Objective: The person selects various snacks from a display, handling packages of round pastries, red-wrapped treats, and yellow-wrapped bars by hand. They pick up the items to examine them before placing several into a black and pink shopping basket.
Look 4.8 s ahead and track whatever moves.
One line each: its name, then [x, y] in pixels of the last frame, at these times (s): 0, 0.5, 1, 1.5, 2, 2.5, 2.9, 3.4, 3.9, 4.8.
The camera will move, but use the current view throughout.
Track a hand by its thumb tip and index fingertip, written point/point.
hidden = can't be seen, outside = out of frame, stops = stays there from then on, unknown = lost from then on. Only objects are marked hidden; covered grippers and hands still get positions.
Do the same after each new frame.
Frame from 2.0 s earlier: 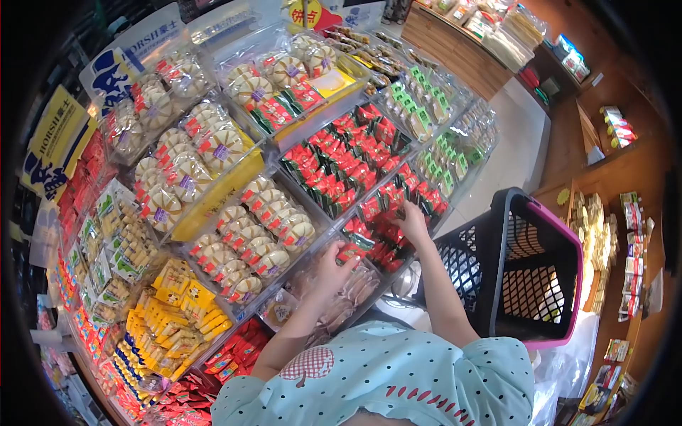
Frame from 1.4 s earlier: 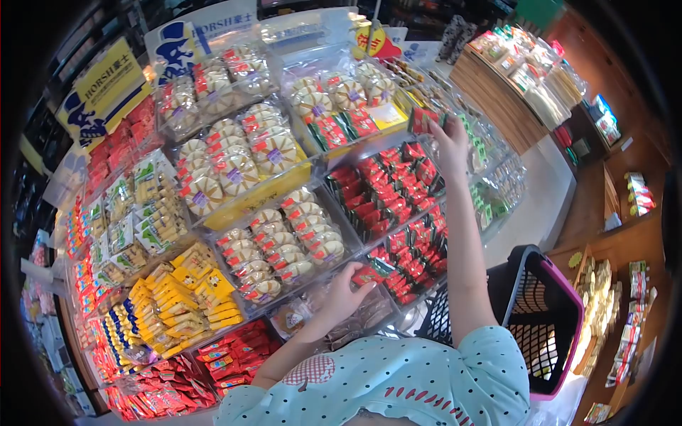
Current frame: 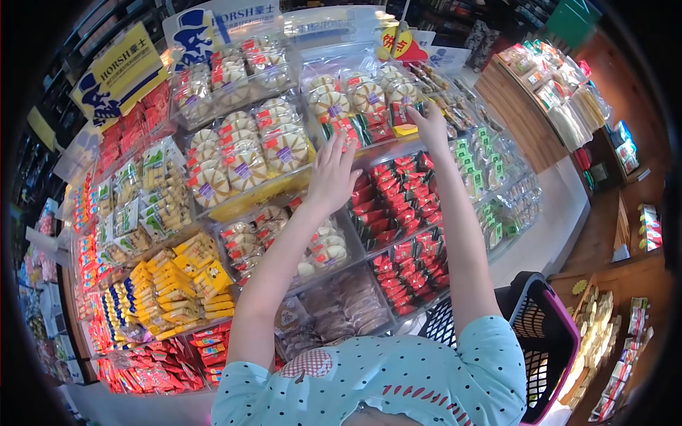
flat yellow packet: [406, 128] [423, 109] hidden hidden hidden hidden hidden hidden hidden hidden
red and green snack packet: hidden hidden hidden hidden hidden [398, 289] [387, 278] [392, 280] [342, 227] [328, 215]
red and green snack packet: hidden hidden hidden hidden hidden hidden [425, 253] [419, 259] [455, 236] [425, 108]
left hand: [357, 171]/[353, 139] [353, 179]/[357, 147] [353, 180]/[361, 149] [398, 274]/[408, 264] [397, 313]/[405, 305] [402, 303]/[401, 277] [388, 286]/[387, 280] [385, 291]/[381, 277] [347, 235]/[341, 223] [331, 223]/[323, 212]
right hand: [407, 107]/[417, 106] [414, 124]/[426, 119] [476, 247]/[479, 246] [443, 278]/[452, 280] [440, 281]/[443, 284] [411, 283]/[412, 288] [413, 260]/[421, 256] [395, 259]/[417, 252] [457, 232]/[467, 233] [430, 105]/[444, 100]

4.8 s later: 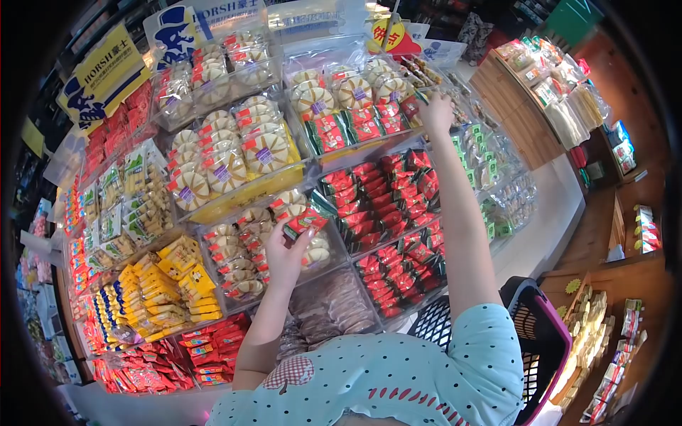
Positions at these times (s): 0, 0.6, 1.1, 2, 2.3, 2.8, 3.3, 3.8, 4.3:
red and green snack packet: [307, 220] [340, 216] [430, 104] [416, 104] stops
left hand: [310, 229]/[302, 217] [342, 231]/[331, 212] [320, 233]/[311, 217] [326, 250]/[320, 237] [325, 252]/[320, 240] [330, 260]/[327, 246] [389, 272]/[390, 260] [419, 258]/[426, 247] [414, 247]/[417, 234]
right hand: [421, 101]/[436, 96] [354, 217]/[358, 211] [435, 104]/[444, 101] [427, 112]/[430, 106] [422, 107]/[435, 94] [415, 113]/[419, 98] [492, 210]/[496, 207] [452, 281]/[454, 279] [423, 258]/[428, 248]

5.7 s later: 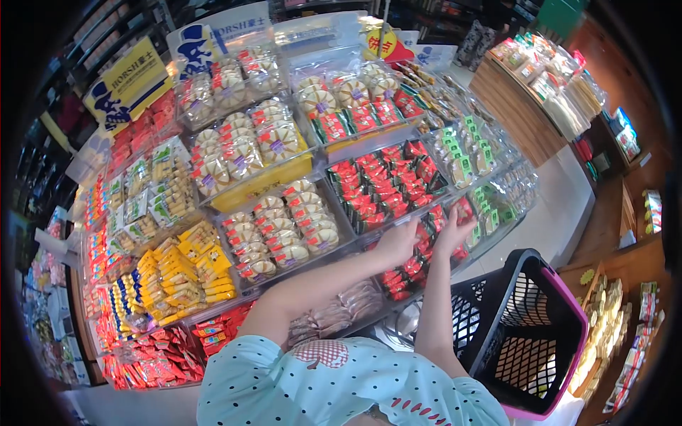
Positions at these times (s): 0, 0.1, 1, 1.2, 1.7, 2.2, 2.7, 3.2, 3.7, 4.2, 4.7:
red and green snack packet: [418, 231] [411, 202] [323, 116] [324, 116] [330, 124] [330, 124] [330, 124] [330, 124] hidden hidden hidden
red and green snack packet: [461, 212] [461, 184] [348, 118] [350, 117] [362, 118] [362, 118] [362, 118] [362, 118] hidden hidden hidden
red and green snack packet: hidden hidden hidden hidden hidden hidden [447, 233] [445, 232] [363, 112] [331, 114] [330, 123]
red and green snack packet: hidden hidden hidden hidden hidden hidden [457, 253] [472, 255] [462, 145] [364, 101] [360, 110]
left hand: [418, 237]/[415, 224] [407, 207]/[400, 191] [339, 133]/[338, 121] [345, 140]/[341, 126] [406, 182]/[416, 172] [435, 232]/[431, 225] [455, 250]/[448, 243] [446, 235]/[440, 234] [368, 109]/[361, 109] [344, 117]/[344, 106] [338, 132]/[339, 112]
right hand: [456, 209]/[469, 211] [452, 183]/[466, 181] [339, 109]/[342, 101] [341, 103]/[338, 96] [486, 189]/[484, 188] [473, 254]/[473, 256] [458, 252]/[467, 254] [482, 253]/[481, 253] [462, 147]/[470, 141] [368, 93]/[362, 86] [371, 103]/[369, 96]

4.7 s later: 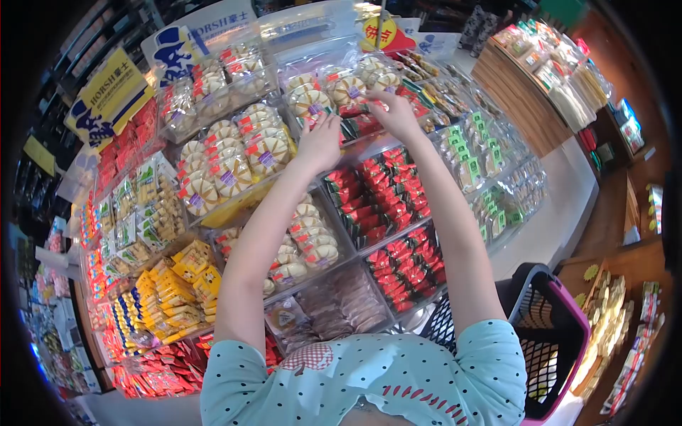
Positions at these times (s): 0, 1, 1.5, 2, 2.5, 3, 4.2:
red and green snack packet: hidden [448, 230] [470, 233] [391, 99] [363, 100] [360, 120] [369, 124]
red and green snack packet: hidden [455, 247] [477, 250] [471, 106] [389, 83] [388, 98] [390, 107]
left hand: [333, 140]/[334, 117] [451, 245]/[446, 242] [459, 236]/[459, 233] [393, 103]/[389, 101] [366, 95]/[361, 91] [368, 126]/[357, 107] [438, 245]/[440, 236]
right hand: [371, 106]/[367, 98] [447, 252]/[466, 243] [471, 241]/[486, 244] [452, 101]/[477, 98] [375, 88]/[400, 76] [369, 101]/[394, 88] [437, 247]/[455, 237]

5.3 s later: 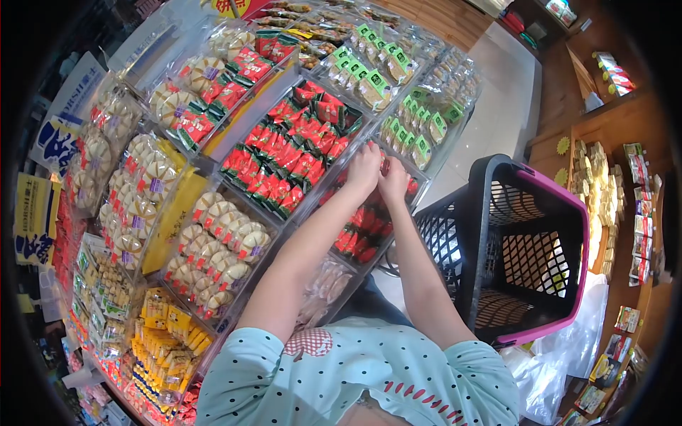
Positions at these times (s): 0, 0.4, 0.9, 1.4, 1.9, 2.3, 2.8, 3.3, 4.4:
red and green snack packet: [372, 158] [352, 187] [277, 229] [248, 211] [251, 207] [225, 173] [181, 111] [194, 102] [214, 99]
red and green snack packet: [388, 165] [404, 162] [395, 125] [364, 105] [355, 87] [280, 66] [267, 28] [259, 34] [261, 32]
left hand: [372, 158]/[370, 152] [343, 197]/[344, 188] [263, 244]/[261, 240] [237, 235]/[229, 229] [239, 229]/[231, 225] [208, 199]/[199, 196] [162, 126]/[163, 111] [175, 118]/[175, 104] [204, 107]/[203, 93]
right hand: [376, 171]/[387, 159] [412, 162]/[411, 162] [412, 128]/[408, 128] [370, 104]/[382, 102] [361, 86]/[370, 80] [289, 54]/[298, 47] [269, 18]/[283, 13] [257, 35]/[267, 25] [259, 25]/[272, 14]

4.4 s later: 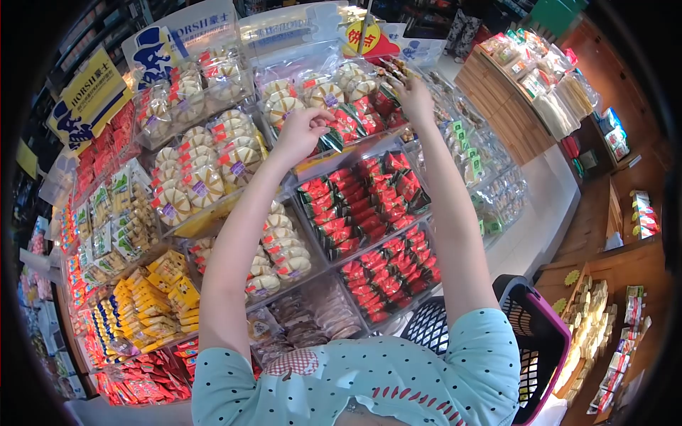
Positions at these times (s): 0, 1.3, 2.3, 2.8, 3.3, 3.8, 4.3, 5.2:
red and green snack packet: [329, 128] [299, 138] [299, 138] [299, 138] hidden hidden hidden hidden
red and green snack packet: [390, 93] [396, 103] [392, 117] [392, 117] hidden hidden hidden hidden
left hand: [325, 134]/[331, 121] [385, 114]/[390, 109] [307, 343]/[309, 340] [373, 391]/[378, 389] [402, 425]/[405, 423] outside outside outside
right hand: [393, 86]/[405, 81] [396, 114]/[405, 109] [509, 261]/[521, 238] [521, 425]/[534, 416] outside [404, 390]/[401, 388] [411, 363]/[406, 360] [415, 365]/[408, 362]

